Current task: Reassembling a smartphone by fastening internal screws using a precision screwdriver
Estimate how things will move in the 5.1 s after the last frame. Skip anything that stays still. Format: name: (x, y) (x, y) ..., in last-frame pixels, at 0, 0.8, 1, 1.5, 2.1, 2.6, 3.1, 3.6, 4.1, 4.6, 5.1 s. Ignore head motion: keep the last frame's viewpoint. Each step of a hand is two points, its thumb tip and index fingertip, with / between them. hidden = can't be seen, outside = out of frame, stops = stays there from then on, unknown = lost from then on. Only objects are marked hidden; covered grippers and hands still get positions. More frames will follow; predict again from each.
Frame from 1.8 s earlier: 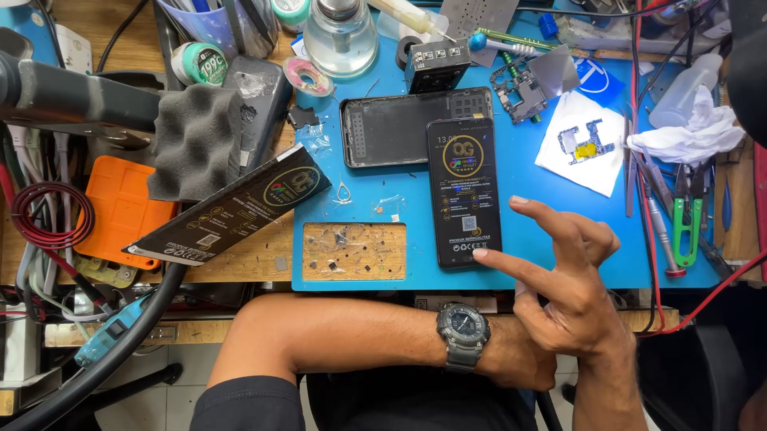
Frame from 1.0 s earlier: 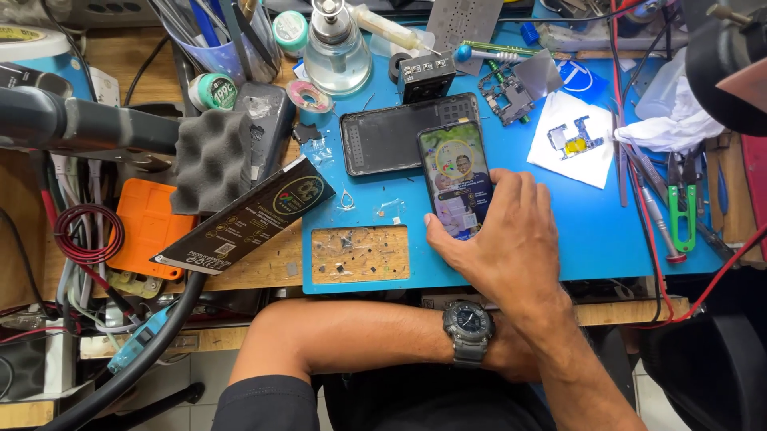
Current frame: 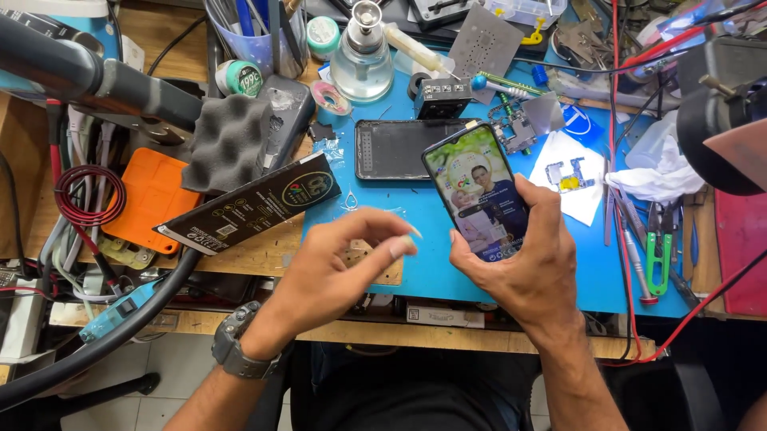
smartphone with its back cover off: (477, 193) (463, 198) (461, 195) (482, 266) (470, 256) (477, 257) (470, 253) (476, 251) stops
tiny metal connector bracket: hidden hidden hidden (489, 219) (489, 219) (488, 217) (507, 227) (529, 237) (500, 226) (500, 235) (513, 233)
left hand: (406, 247)/(412, 239) (444, 203)/(446, 187) (441, 188)/(451, 168) (487, 286)/(511, 270) (474, 299)/(475, 242) (476, 286)/(478, 245) (481, 289)/(485, 249) (489, 277)/(499, 255) (488, 227)/(471, 202) (493, 234)/(474, 212) (461, 211)/(460, 203)
right hand: (457, 239)/(518, 184) (476, 226)/(497, 176) (514, 206)/(515, 168) (534, 264)/(508, 220) (527, 234)/(518, 227) (506, 221)/(507, 243) (545, 227)/(551, 197) (539, 235)/(527, 232) (530, 228)/(509, 216) (507, 234)/(502, 232) (517, 239)/(517, 227)

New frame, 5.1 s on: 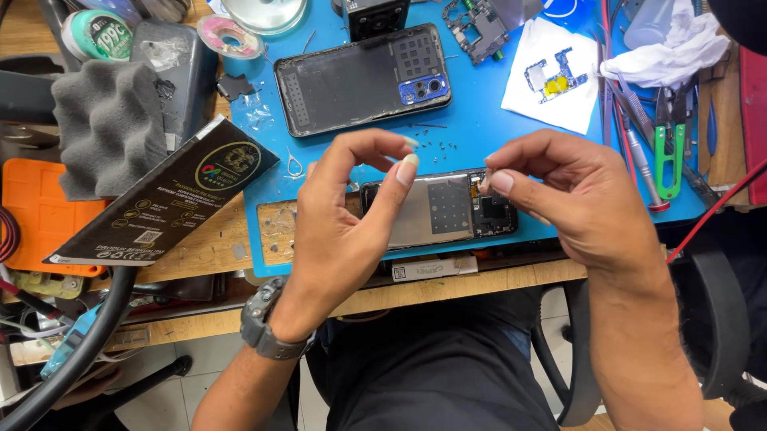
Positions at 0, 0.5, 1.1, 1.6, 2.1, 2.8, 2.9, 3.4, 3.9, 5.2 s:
smartphone with its back cover off: (439, 208) (438, 207) (437, 208) (444, 202) (438, 204) (414, 217) (415, 215) (413, 214) (420, 213) (424, 210)
silver precision screwdriver with red cap: (641, 165) (641, 165) (641, 165) (641, 165) (632, 134) (563, 117) (553, 109) (483, 116) (537, 125) (527, 136)
tiny metal connector bracket: (487, 175) (476, 190) hidden hidden hidden hidden hidden hidden hidden hidden
left hand: (411, 165)/(408, 154) (411, 202)/(411, 202) (454, 239)/(459, 231) (478, 259)/(484, 222) (466, 249)/(478, 226) (449, 245)/(458, 235) (448, 246)/(457, 234) (449, 243)/(456, 234) (460, 245)/(462, 232) (464, 246)/(465, 227)
right hand: (494, 180)/(493, 164) (483, 189)/(482, 191) (474, 187)/(476, 163) (697, 124)/(689, 112) (633, 147)/(646, 150) (540, 127)/(540, 117) (526, 130)/(524, 113) (463, 136)/(511, 61) (513, 134)/(592, 67) (501, 150)/(571, 77)

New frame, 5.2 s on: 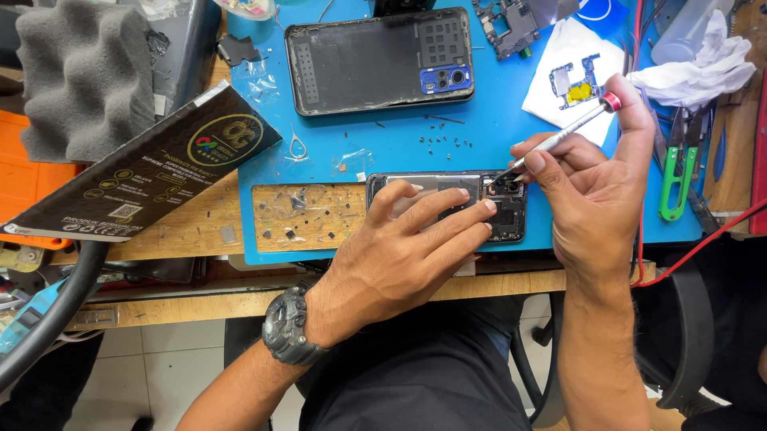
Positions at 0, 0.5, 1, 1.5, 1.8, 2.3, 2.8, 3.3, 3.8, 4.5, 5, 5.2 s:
silver precision screwdriver with red cap: (556, 140) (563, 164) (526, 191) (532, 188) (532, 192) (529, 116) (582, 189) (571, 196) (582, 205) (550, 215) (540, 224) (537, 220)
left hand: (480, 249)/(484, 230) (482, 250)/(483, 229) (479, 251)/(483, 231) (479, 251)/(485, 230) (479, 250)/(483, 230) (478, 248)/(489, 227) (479, 208)/(465, 191) (463, 198)/(463, 192) (465, 241)/(461, 178) (461, 239)/(452, 179) stops
right hand: (526, 152)/(611, 83) (520, 178)/(626, 134) (538, 197)/(572, 188) (543, 188)/(586, 178) (528, 190)/(578, 188) (506, 133)/(582, 81) (534, 190)/(679, 155) (525, 194)/(660, 163) (541, 204)/(656, 189) (516, 218)/(600, 207) (528, 222)/(582, 225) (534, 220)/(571, 214)

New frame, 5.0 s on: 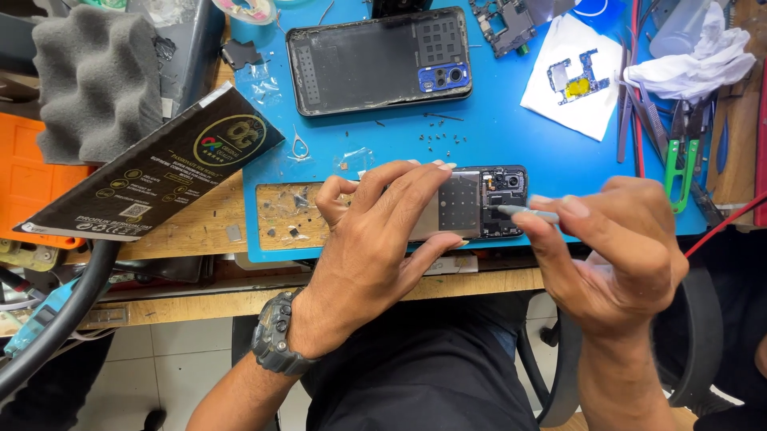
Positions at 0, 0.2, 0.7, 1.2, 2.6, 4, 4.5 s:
silver precision screwdriver with red cap: (533, 214) (530, 210) (535, 212) (538, 120) (557, 135) (610, 190) (602, 197)
left hand: (460, 234)/(445, 174) (460, 234)/(444, 177) (457, 233)/(439, 176) (456, 234)/(426, 170) (467, 162)/(463, 162) (450, 240)/(452, 201) (448, 237)/(450, 200)
right hand: (523, 214)/(575, 215) (529, 212)/(564, 204) (524, 208)/(580, 208) (502, 132)/(604, 68) (527, 139)/(649, 83) (586, 189)/(688, 159) (567, 197)/(689, 169)

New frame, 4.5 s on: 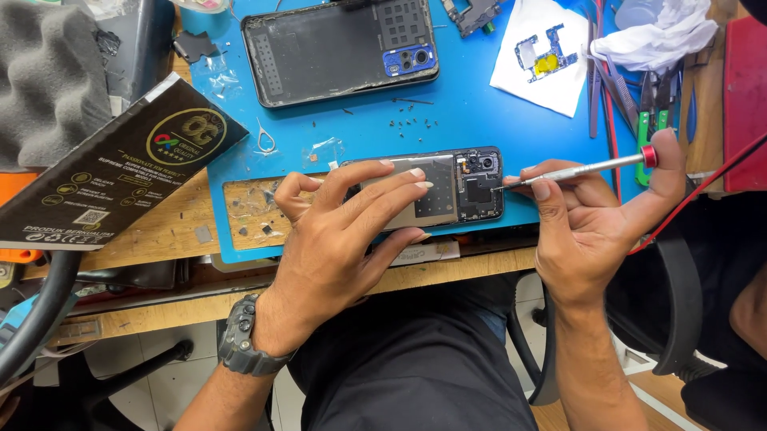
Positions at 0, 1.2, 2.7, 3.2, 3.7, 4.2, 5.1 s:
silver precision screwdriver with red cap: (574, 172) (551, 192) (529, 126) (545, 124) (535, 128) (515, 139) (507, 123)
left hand: (423, 223)/(421, 185) (423, 226)/(422, 185) (432, 149)/(433, 149) (438, 236)/(431, 146) (428, 231)/(425, 146) (433, 229)/(424, 143) (436, 231)/(420, 146)
right hand: (541, 176)/(656, 138) (545, 195)/(587, 187) (488, 138)/(616, 72) (513, 138)/(608, 81) (506, 142)/(596, 85) (518, 139)/(549, 121) (476, 155)/(534, 79)

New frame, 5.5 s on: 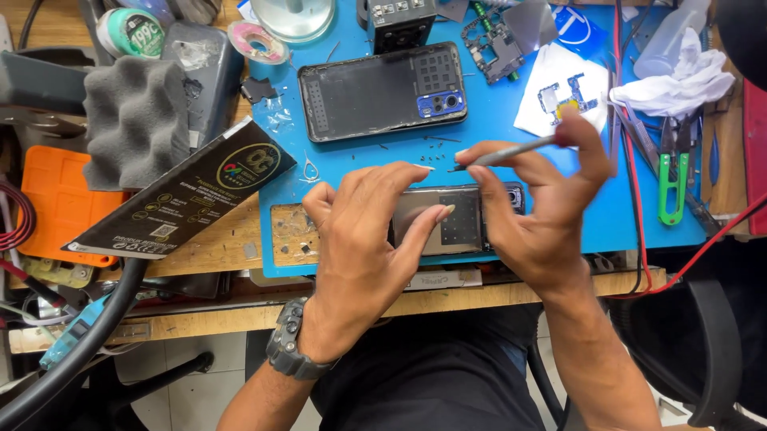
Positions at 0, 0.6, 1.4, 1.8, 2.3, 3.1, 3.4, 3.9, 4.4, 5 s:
silver precision screwdriver with red cap: (508, 152) (550, 168) (611, 175) (598, 175) (577, 174) (575, 174) (570, 183) (504, 142) (540, 150) (549, 153)
left hand: (443, 207)/(426, 177) (450, 192)/(458, 194) (461, 256)/(464, 177) (460, 252)/(458, 178) (462, 253)/(455, 178) (462, 254)/(453, 176) (457, 256)/(449, 179) (445, 229)/(433, 179) (458, 184)/(453, 189) (461, 179)/(462, 184)
right hand: (475, 170)/(476, 153) (506, 180)/(633, 122) (572, 176)/(693, 146) (558, 181)/(661, 148) (579, 184)/(634, 155) (575, 171)/(630, 155) (561, 170)/(625, 174) (476, 162)/(543, 104) (508, 161)/(617, 92) (515, 163)/(627, 107)

